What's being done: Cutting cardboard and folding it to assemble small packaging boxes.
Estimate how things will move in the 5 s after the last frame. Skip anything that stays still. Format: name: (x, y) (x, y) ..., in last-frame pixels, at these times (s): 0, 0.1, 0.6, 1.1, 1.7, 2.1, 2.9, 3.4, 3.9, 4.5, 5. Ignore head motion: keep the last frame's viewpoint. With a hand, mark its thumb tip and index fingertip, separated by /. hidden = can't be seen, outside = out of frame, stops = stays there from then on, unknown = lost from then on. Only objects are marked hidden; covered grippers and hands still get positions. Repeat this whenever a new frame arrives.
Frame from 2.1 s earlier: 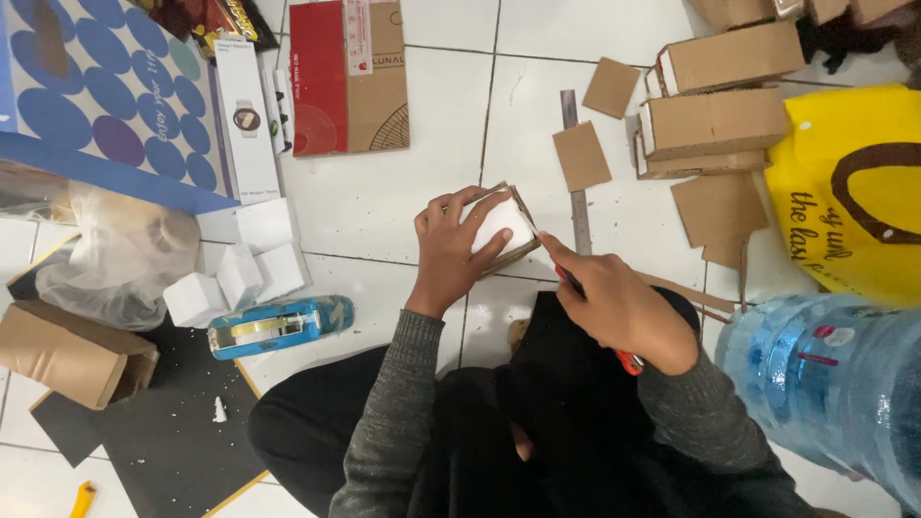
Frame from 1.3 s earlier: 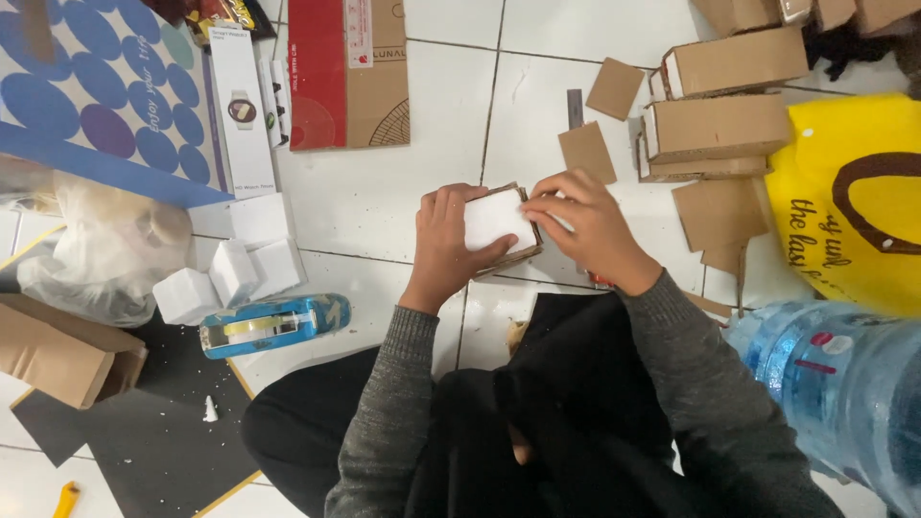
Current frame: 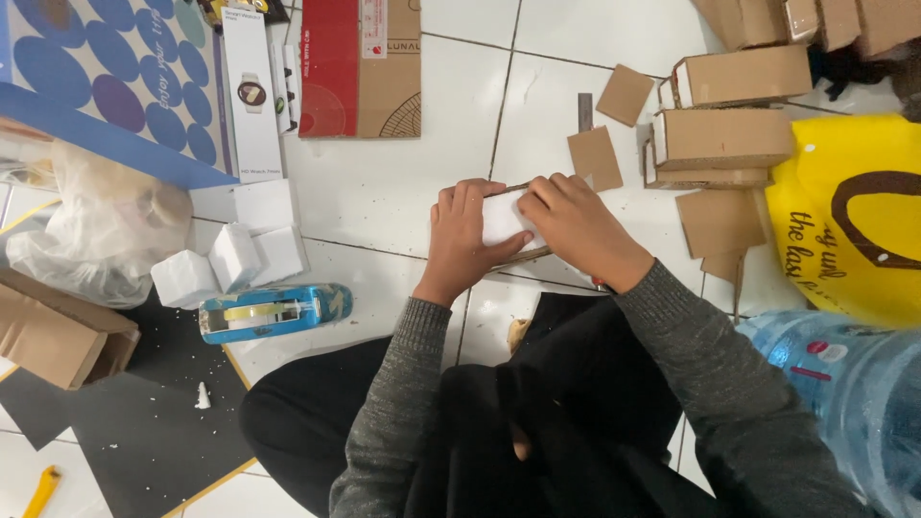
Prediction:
small cardboard box with white foam inside: (511, 224) (509, 224) (514, 224) (514, 225) (517, 227) (521, 229) (505, 235) (499, 247) (500, 250) (483, 243) (478, 209)
left hand: (527, 238)/(502, 191) (526, 238)/(501, 190) (530, 239)/(500, 191) (527, 238)/(498, 190) (528, 238)/(496, 195) (526, 237)/(529, 178) (493, 212)/(489, 188) (449, 285)/(449, 208) (497, 291)/(463, 197) (476, 254)/(435, 198) (482, 252)/(454, 253)
right hand: (531, 211)/(533, 213) (530, 213)/(533, 213) (538, 210)/(540, 216) (556, 200)/(552, 213) (543, 197)/(564, 198) (545, 205)/(546, 203) (581, 222)/(590, 222) (556, 250)/(562, 255) (523, 309)/(537, 231) (524, 220)/(518, 213) (486, 224)/(496, 222)

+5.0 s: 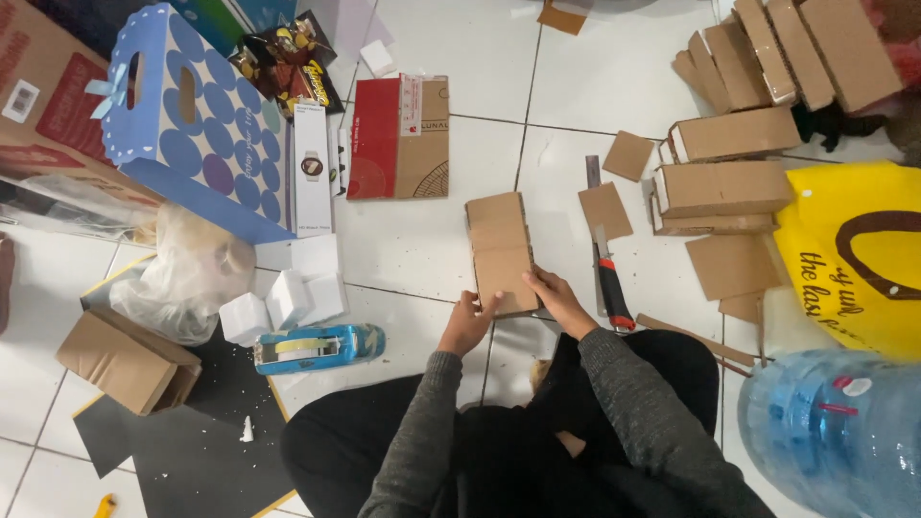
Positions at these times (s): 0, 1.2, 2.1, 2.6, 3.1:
left hand: (505, 292)/(481, 296) (467, 238)/(455, 244) (488, 251)/(471, 235) (470, 261)/(445, 251) (467, 291)/(472, 279)
right hand: (506, 262)/(517, 263) (522, 239)/(526, 227) (509, 216)/(510, 210) (582, 254)/(587, 267) (710, 295)/(693, 283)

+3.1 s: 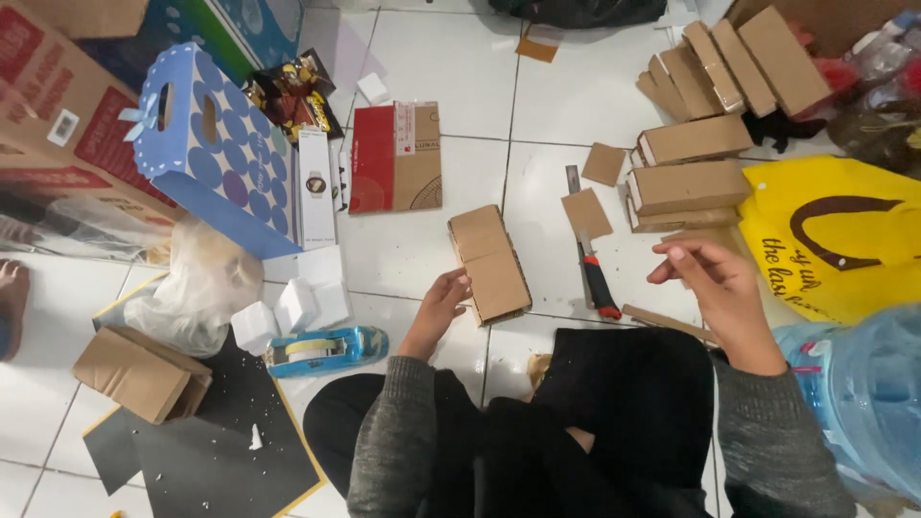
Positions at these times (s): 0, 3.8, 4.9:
left hand: (464, 277)/(468, 270) (454, 299)/(451, 301) (481, 296)/(468, 296)
right hand: (670, 254)/(657, 248) (839, 182)/(783, 143) (502, 279)/(520, 275)

